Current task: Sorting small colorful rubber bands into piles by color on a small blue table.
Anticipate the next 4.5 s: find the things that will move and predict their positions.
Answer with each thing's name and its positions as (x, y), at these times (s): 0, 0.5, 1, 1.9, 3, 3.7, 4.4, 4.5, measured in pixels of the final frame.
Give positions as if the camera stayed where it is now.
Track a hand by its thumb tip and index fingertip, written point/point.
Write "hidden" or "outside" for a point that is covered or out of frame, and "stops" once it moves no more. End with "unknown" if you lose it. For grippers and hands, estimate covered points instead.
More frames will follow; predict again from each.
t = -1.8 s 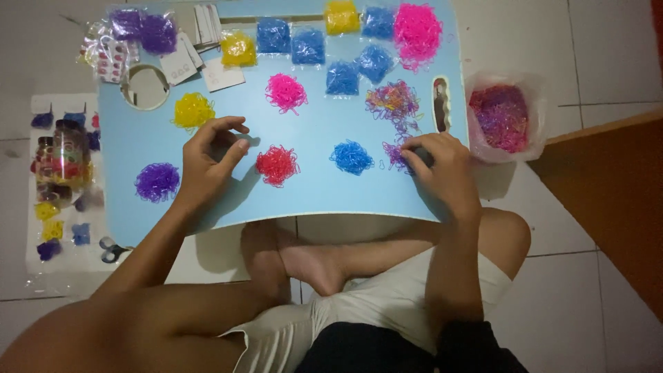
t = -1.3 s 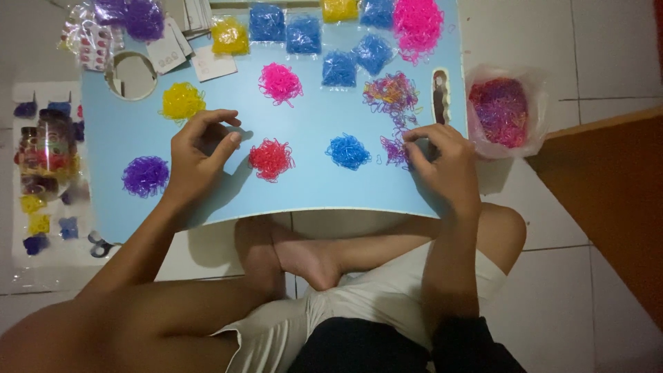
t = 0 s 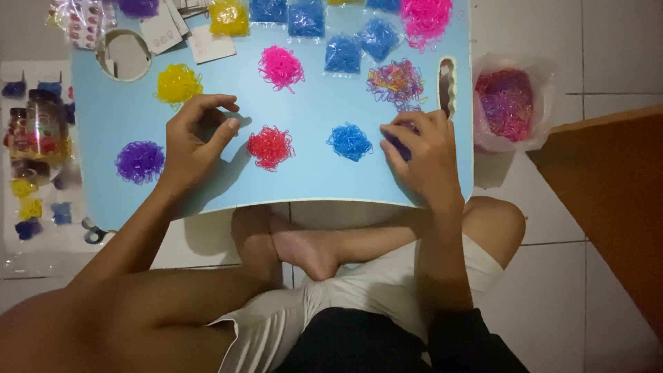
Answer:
left hand: (236, 119)/(234, 98) (236, 120)/(234, 99) (239, 126)/(238, 104) (239, 121)/(239, 104) (291, 166)/(295, 123) (286, 163)/(290, 122) stops
right hand: (382, 137)/(383, 131) (414, 125)/(413, 117) (405, 88)/(410, 73) (410, 102)/(411, 97) (413, 95)/(414, 87) (388, 100)/(393, 94) (390, 104)/(390, 100) (389, 102)/(391, 100)

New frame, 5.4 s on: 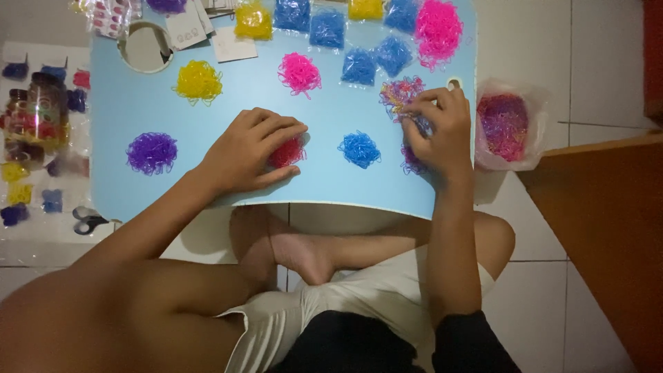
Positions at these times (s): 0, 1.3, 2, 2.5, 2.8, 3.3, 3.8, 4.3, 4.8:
pink rubber band: hidden hidden hidden (404, 116) (384, 101) (345, 82) hidden hidden hidden
left hand: (297, 169)/(304, 130) (297, 169)/(303, 130) (296, 170)/(303, 131) (296, 169)/(302, 131) (296, 169)/(302, 132) (295, 171)/(302, 133) (295, 172)/(309, 148) (295, 172)/(309, 141) (297, 173)/(307, 139)
right hand: (402, 113)/(401, 113) (407, 112)/(403, 106) (401, 122)/(401, 117) (406, 110)/(404, 116) (383, 105)/(383, 107) (358, 88)/(346, 80) (435, 170)/(424, 163) (404, 128)/(404, 126) (394, 118)/(395, 118)

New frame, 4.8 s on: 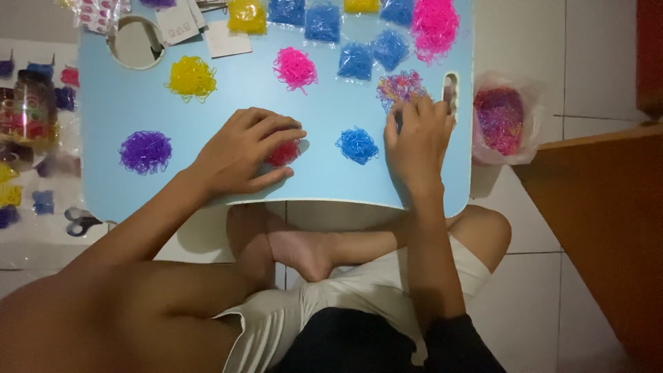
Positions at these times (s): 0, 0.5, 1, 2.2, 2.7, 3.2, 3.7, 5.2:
red rubber band: hidden hidden hidden (394, 131) (305, 134) hidden hidden hidden
left hand: (293, 171)/(303, 136) (293, 173)/(302, 134) (286, 174)/(286, 107) (256, 125)/(272, 101) (287, 164)/(287, 122) (294, 174)/(301, 142) (295, 166)/(303, 135) (287, 166)/(288, 163)
right hand: (392, 113)/(393, 114) (388, 111)/(390, 114) (367, 138)/(368, 129) (394, 121)/(391, 129) (310, 136)/(304, 133) (442, 142)/(434, 138) (413, 137)/(408, 135) (291, 166)/(294, 161)

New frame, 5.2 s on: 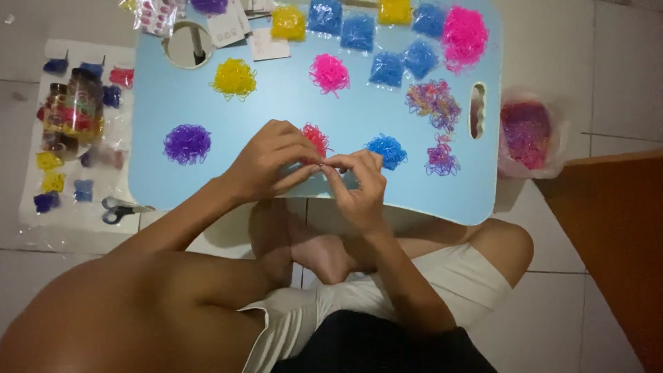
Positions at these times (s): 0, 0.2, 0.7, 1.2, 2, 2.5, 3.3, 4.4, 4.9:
purple rubber band: (321, 164) (301, 160) (188, 134) hidden hidden hidden hidden hidden hidden
yellow rubber band: hidden hidden hidden hidden (432, 111) (392, 146) (235, 61) hidden hidden
left hand: (316, 165)/(318, 162) (290, 154)/(290, 151) (176, 134)/(174, 124) (245, 153)/(253, 133) (267, 139)/(276, 128) (377, 152)/(383, 126) (230, 49)/(235, 46) (306, 186)/(326, 134) (304, 187)/(323, 135)
right hand: (321, 165)/(324, 161) (311, 162)/(310, 156) (449, 131)/(452, 120) (426, 119)/(429, 105) (435, 110)/(433, 111) (394, 145)/(404, 138) (416, 145)/(423, 133) (456, 165)/(451, 155) (428, 171)/(433, 155)

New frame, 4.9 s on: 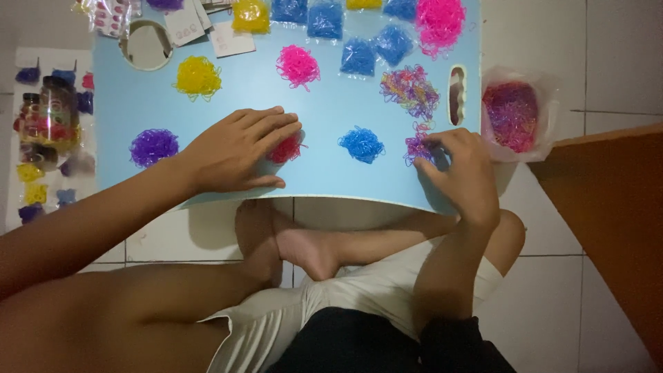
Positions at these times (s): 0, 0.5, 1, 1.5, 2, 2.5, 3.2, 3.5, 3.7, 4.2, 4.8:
pink rubber band: hidden hidden hidden hidden hidden hidden hidden hidden (417, 73) (425, 70) (351, 75)
right hand: (419, 159)/(424, 141) (418, 149)/(420, 142) (424, 145)/(422, 141) (428, 147)/(424, 142) (402, 142)/(420, 123) (444, 124)/(443, 115) (434, 88)/(430, 78) (420, 78)/(420, 68) (420, 78)/(421, 74) (429, 78)/(432, 71) (358, 80)/(358, 76)

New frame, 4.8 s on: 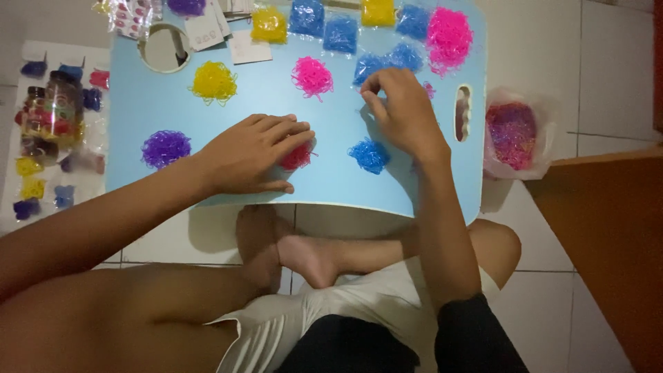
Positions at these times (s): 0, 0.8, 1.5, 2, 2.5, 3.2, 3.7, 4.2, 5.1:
left hand: (288, 190)/(310, 135) (292, 184)/(320, 148) (292, 181)/(315, 145) (292, 182)/(314, 144) (293, 184)/(315, 144) (292, 184)/(315, 143) (292, 186)/(313, 136) (287, 182)/(315, 159) (286, 185)/(314, 140)
right hand: (368, 96)/(368, 92) (425, 118)/(408, 112) (417, 129)/(418, 123) (417, 123)/(421, 122) (416, 122)/(419, 120) (415, 131)/(418, 132) (344, 167)/(350, 140) (385, 147)/(378, 143) (403, 142)/(396, 136)

